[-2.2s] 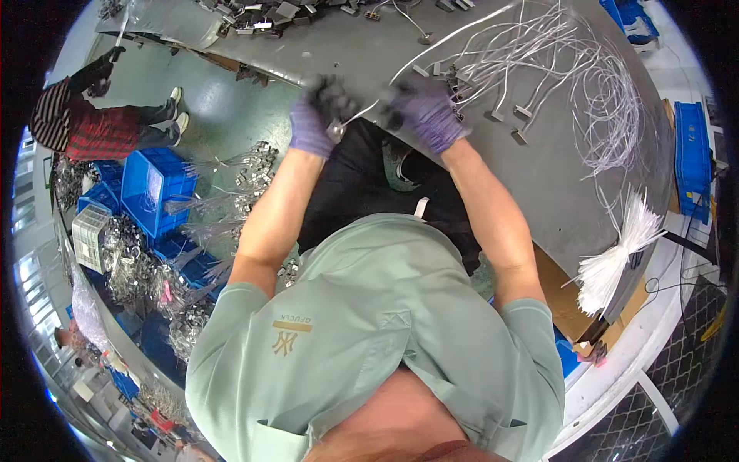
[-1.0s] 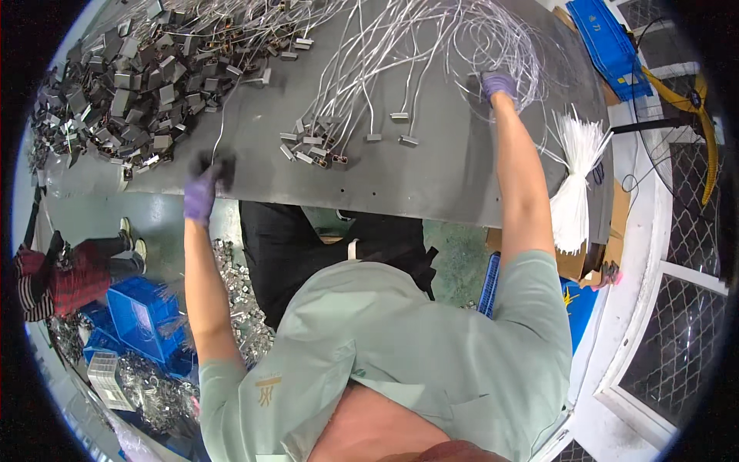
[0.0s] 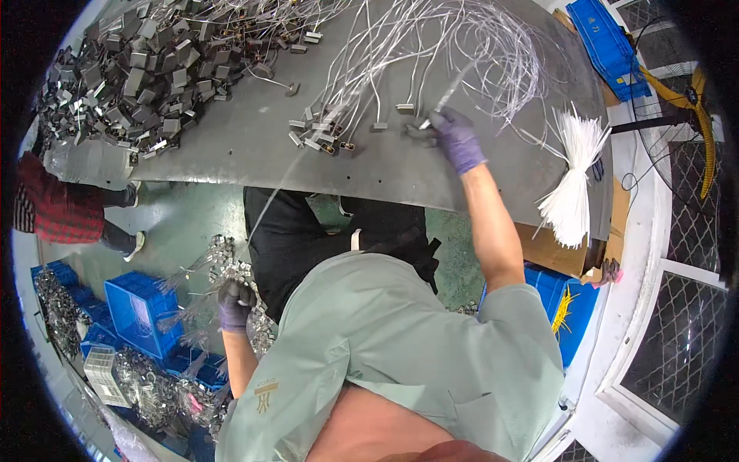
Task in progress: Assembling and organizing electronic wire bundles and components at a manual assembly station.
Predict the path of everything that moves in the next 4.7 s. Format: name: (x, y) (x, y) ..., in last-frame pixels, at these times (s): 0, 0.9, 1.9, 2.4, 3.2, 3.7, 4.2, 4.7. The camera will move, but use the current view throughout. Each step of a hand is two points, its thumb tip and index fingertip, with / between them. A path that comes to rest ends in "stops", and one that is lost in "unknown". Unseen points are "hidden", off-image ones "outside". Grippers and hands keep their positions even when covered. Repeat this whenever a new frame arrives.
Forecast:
white cable with metal connector: (329, 118) (351, 133) (311, 82) (330, 74) (333, 66) hidden hidden hidden
white cable with metal connector: (261, 76) (261, 76) (261, 76) (261, 76) (261, 76) (246, 69) (233, 85) (260, 124)
left hand: (232, 286)/(237, 298) (239, 267)/(243, 278) (248, 167)/(265, 171) (267, 138)/(279, 141) (287, 124)/(291, 114) (280, 79)/(261, 76) (245, 145)/(245, 141) (251, 293)/(255, 303)
right hand: (431, 113)/(425, 111) (425, 78)/(426, 79) (278, 116)/(284, 132) (292, 111)/(304, 121) (303, 104)/(313, 117) (367, 59)/(375, 63) (294, 112)/(293, 113) (269, 95)/(270, 93)

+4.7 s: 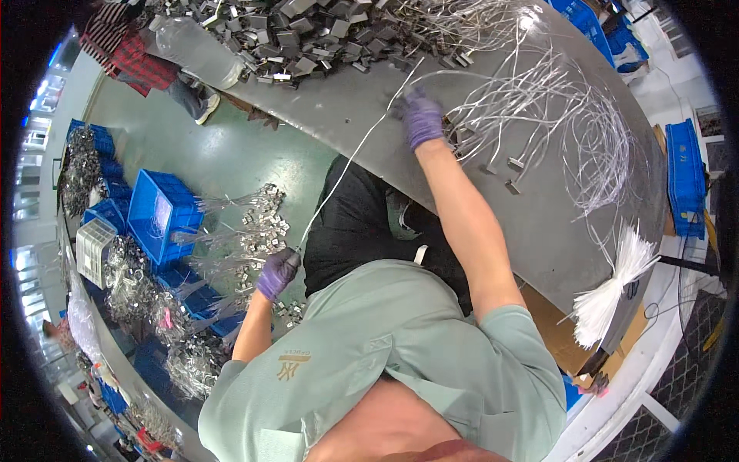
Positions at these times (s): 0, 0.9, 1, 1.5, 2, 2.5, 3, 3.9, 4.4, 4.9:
white cable with metal connector: (387, 112) (424, 107) (428, 108) (445, 113) (507, 116) hidden hidden hidden hidden hidden
white cable with metal connector: hidden hidden hidden hidden hidden hidden (409, 54) (364, 98) (438, 129) (441, 131)
left hand: (298, 256)/(295, 266) (326, 203)/(325, 230) (335, 194)/(331, 221) (341, 133)/(362, 140) (351, 126)/(354, 115) (289, 169)/(291, 165) (399, 85)/(395, 61) (288, 218)/(297, 225) (299, 242)/(303, 233) (297, 240)/(303, 227)
right hand: (401, 89)/(401, 87) (407, 114)/(406, 119) (413, 114)/(416, 118) (385, 141)/(387, 154) (511, 131)/(511, 127) (558, 140)/(560, 139) (556, 178)/(554, 176) (487, 137)/(484, 141) (520, 86)/(516, 82) (523, 91)/(516, 89)

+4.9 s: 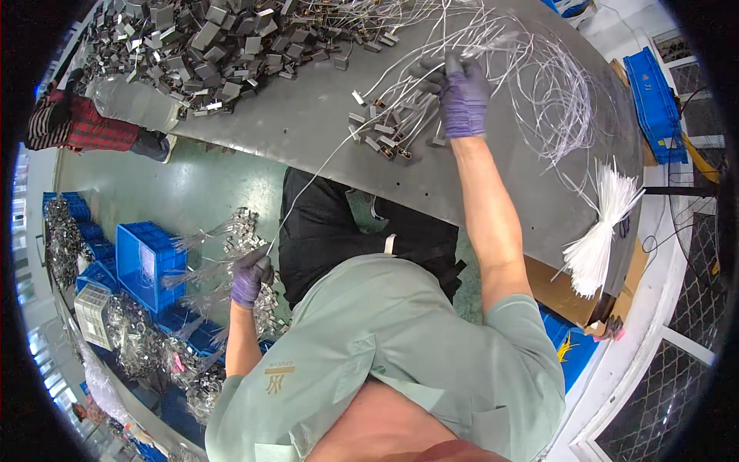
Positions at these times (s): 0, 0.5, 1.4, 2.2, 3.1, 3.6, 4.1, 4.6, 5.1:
white cable with metal connector: hidden hidden (350, 36) (325, 125) (348, 118) (360, 116) (373, 130) stops
left hand: (267, 259)/(271, 245) (296, 224)/(305, 216) (354, 70)/(350, 52) (265, 270)/(271, 264) (254, 272)/(257, 264) (258, 269)/(263, 262) (283, 252)/(282, 240) (286, 237)/(289, 231) (281, 228)/(284, 224)
right hand: (450, 55)/(444, 55) (420, 66)/(415, 74) (471, 76)/(463, 81) (319, 126)/(318, 123) (409, 57)/(405, 60) (414, 66)/(410, 66) (398, 96)/(397, 97) (405, 101)/(407, 101) (414, 89)/(412, 90)

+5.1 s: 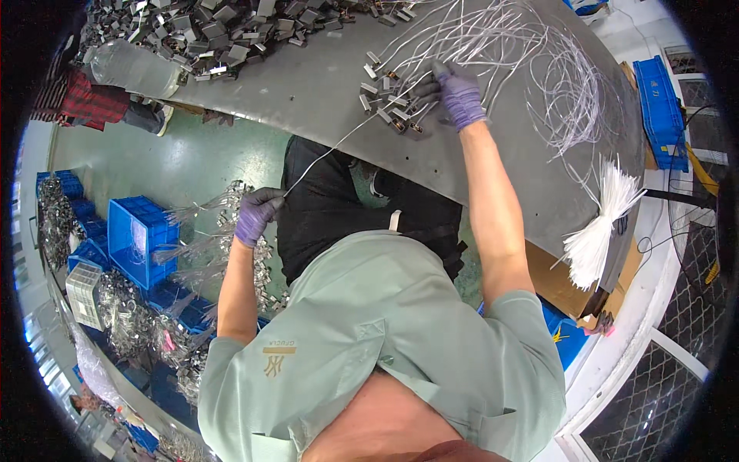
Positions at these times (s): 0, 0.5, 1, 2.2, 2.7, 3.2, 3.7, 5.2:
white cable with metal connector: (387, 106) (386, 93) (396, 89) (392, 90) (385, 92) (357, 107) (350, 108) (374, 98)
left hand: (282, 199)/(284, 195) (285, 182)/(289, 179) (289, 184)/(291, 180) (302, 174)/(305, 171) (287, 188)/(288, 186) (277, 201)/(280, 197) (278, 211)/(281, 208) (306, 185)/(308, 177)
right hand: (431, 64)/(427, 65) (412, 72)/(411, 74) (448, 47)/(445, 46) (419, 51)/(435, 48) (405, 65)/(414, 67) (356, 88)/(370, 85) (352, 99)/(361, 97) (380, 81)/(372, 87)

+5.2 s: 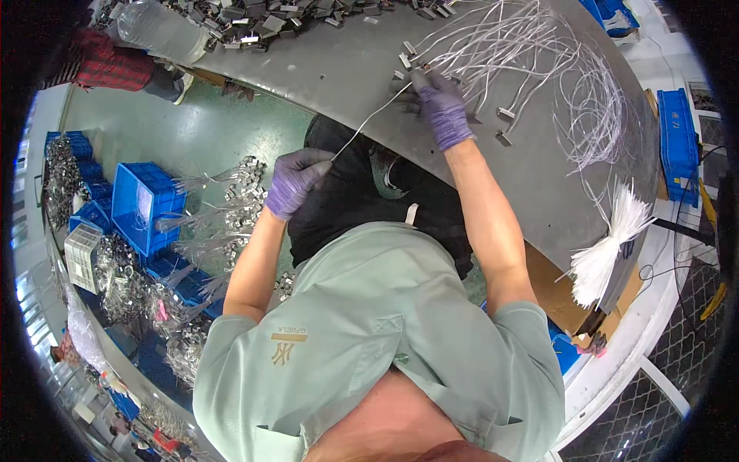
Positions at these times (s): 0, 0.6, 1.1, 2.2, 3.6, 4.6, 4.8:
white cable with metal connector: (406, 88) (415, 83) (427, 82) (412, 78) (536, 47) (576, 73) (580, 69)
left hand: (327, 166)/(330, 158) (328, 154)/(330, 145) (325, 164)/(325, 154) (344, 134)/(340, 134) (269, 156)/(272, 153) (284, 159)/(286, 154) (288, 152)/(288, 147)
right hand: (415, 72)/(405, 77) (429, 61)/(412, 66) (436, 70)/(445, 73) (388, 92)/(381, 105) (575, 133)/(574, 134) (686, 162)/(690, 159) (711, 183)/(718, 181)

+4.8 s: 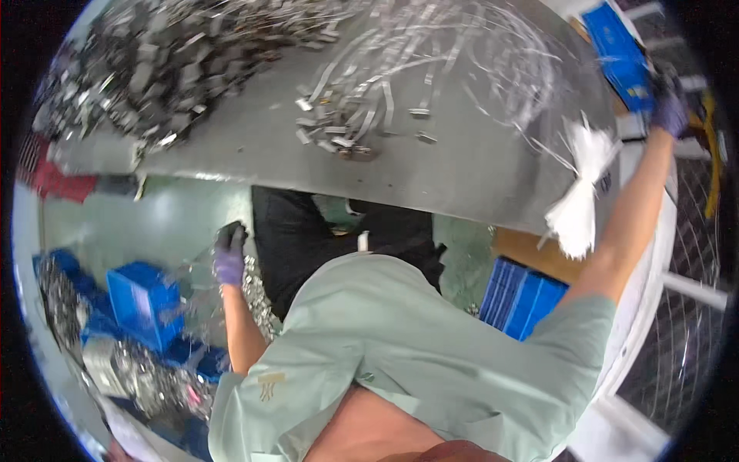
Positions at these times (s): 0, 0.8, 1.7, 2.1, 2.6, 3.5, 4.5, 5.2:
white cable with metal connector: hidden (269, 39) (239, 110) (300, 140) (313, 128) (335, 118) (316, 148) (310, 134)
left hand: (239, 230)/(238, 225) (268, 68)/(266, 62) (219, 231)/(216, 223) (250, 281)/(253, 283) (245, 271)/(248, 276) (274, 245)/(273, 253) (277, 248)/(275, 255) (273, 238)/(273, 242)
right hand: (655, 71)/(661, 65) (451, 121)/(453, 121) (376, 131)/(373, 126) (319, 96)/(316, 92) (387, 54)/(379, 53) (387, 54)/(384, 59) (307, 151)/(318, 149) (309, 123)/(310, 122)

